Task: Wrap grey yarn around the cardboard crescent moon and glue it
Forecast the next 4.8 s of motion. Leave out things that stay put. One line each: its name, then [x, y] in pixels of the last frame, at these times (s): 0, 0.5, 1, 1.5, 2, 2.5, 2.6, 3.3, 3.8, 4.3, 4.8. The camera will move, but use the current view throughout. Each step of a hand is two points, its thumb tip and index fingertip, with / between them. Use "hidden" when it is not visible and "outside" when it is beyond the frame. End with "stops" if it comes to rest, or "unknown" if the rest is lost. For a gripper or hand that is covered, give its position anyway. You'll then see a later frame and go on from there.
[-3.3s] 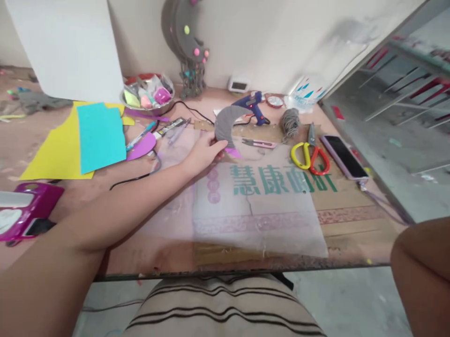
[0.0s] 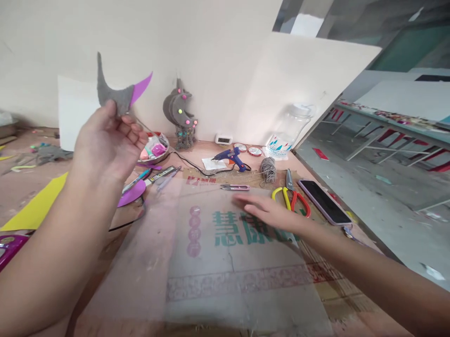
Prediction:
yarn-wrapped cardboard crescent moon: [115, 97] [109, 92] [138, 104] [166, 118] [180, 138] [190, 145] [189, 145] [189, 149] stops
blue hot glue gun: [231, 156] [231, 156] [231, 156] [231, 155] [265, 155] [251, 179] stops
left hand: [116, 103]/[116, 116] [109, 101]/[108, 113] [131, 110]/[132, 119] [173, 131]/[170, 139] [187, 146]/[182, 153] [198, 155]/[193, 156] [197, 154]/[193, 154] [196, 157]/[193, 159] stops
right hand: [243, 211]/[231, 205] [262, 235]/[241, 231] [254, 163]/[250, 166] [231, 161]/[234, 161] [251, 161]/[248, 167] [236, 187]/[237, 191] [236, 186]/[239, 192] [236, 185]/[240, 189] stops

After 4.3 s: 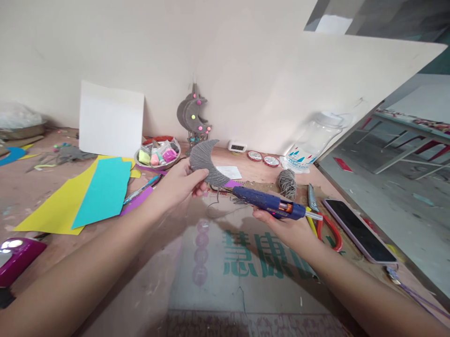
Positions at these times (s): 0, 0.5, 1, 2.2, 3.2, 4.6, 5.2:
yarn-wrapped cardboard crescent moon: [202, 162] [203, 162] [202, 162] [201, 160] [202, 160] [188, 137] [201, 154]
blue hot glue gun: [270, 203] [270, 204] [271, 202] [272, 198] [270, 198] [244, 165] [242, 165]
left hand: [209, 171]/[205, 173] [209, 171]/[206, 174] [209, 171]/[205, 173] [211, 169]/[205, 170] [210, 170]/[204, 170] [195, 146]/[191, 147] [209, 159]/[203, 147]
right hand: [252, 208]/[255, 210] [252, 208]/[254, 208] [252, 207]/[252, 207] [253, 202]/[254, 196] [252, 202]/[254, 195] [242, 168]/[245, 168] [229, 200]/[221, 184]

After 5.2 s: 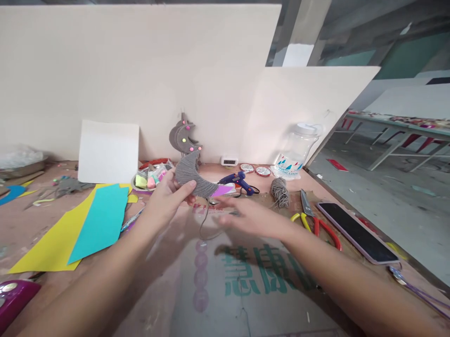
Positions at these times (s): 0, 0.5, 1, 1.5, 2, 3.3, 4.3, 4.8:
yarn-wrapped cardboard crescent moon: [190, 175] [196, 178] [192, 176] [197, 179] [202, 183] [211, 226] [221, 247] [222, 246]
left hand: [197, 180]/[192, 168] [211, 199]/[202, 185] [212, 206]/[192, 190] [215, 210]/[191, 192] [203, 201]/[197, 196] [213, 227]/[211, 236] [219, 239]/[218, 250] [221, 239]/[220, 250]
right hand: [219, 215]/[212, 201] [225, 210]/[228, 221] [241, 189]/[238, 195] [237, 190]/[237, 194] [236, 189]/[233, 193] [250, 246]/[252, 241] [240, 268]/[244, 270] [251, 247]/[246, 243]

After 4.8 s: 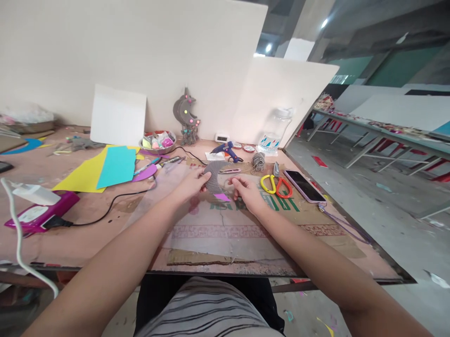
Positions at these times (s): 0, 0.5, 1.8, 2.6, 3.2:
right hand: [232, 179]/[229, 182] [238, 177]/[246, 187] [232, 179]/[231, 190] [224, 190]/[227, 193] [235, 177]/[234, 182]

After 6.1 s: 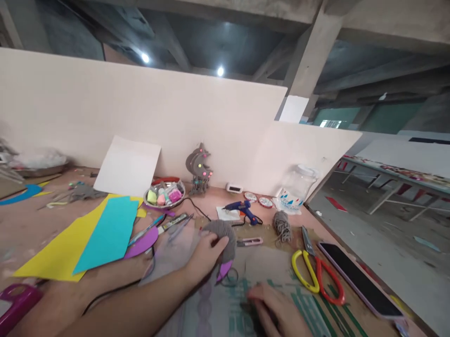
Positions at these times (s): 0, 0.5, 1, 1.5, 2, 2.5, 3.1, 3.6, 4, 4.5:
yarn-wrapped cardboard crescent moon: [224, 239] [216, 245] [212, 241] [213, 240] [208, 233] [205, 230] stops
blue hot glue gun: [241, 208] [241, 208] [240, 209] [248, 203] [258, 243] [245, 260] [241, 262] stops
left hand: [226, 239]/[217, 250] [219, 243]/[211, 255] [213, 236]/[208, 249] [213, 236]/[208, 250] [210, 232]/[207, 247] stops
right hand: [253, 304]/[243, 308] [270, 308]/[257, 297] [247, 218]/[248, 208] [249, 213]/[246, 209] [248, 249]/[246, 250] [237, 272]/[243, 272] [232, 274]/[242, 271] stops

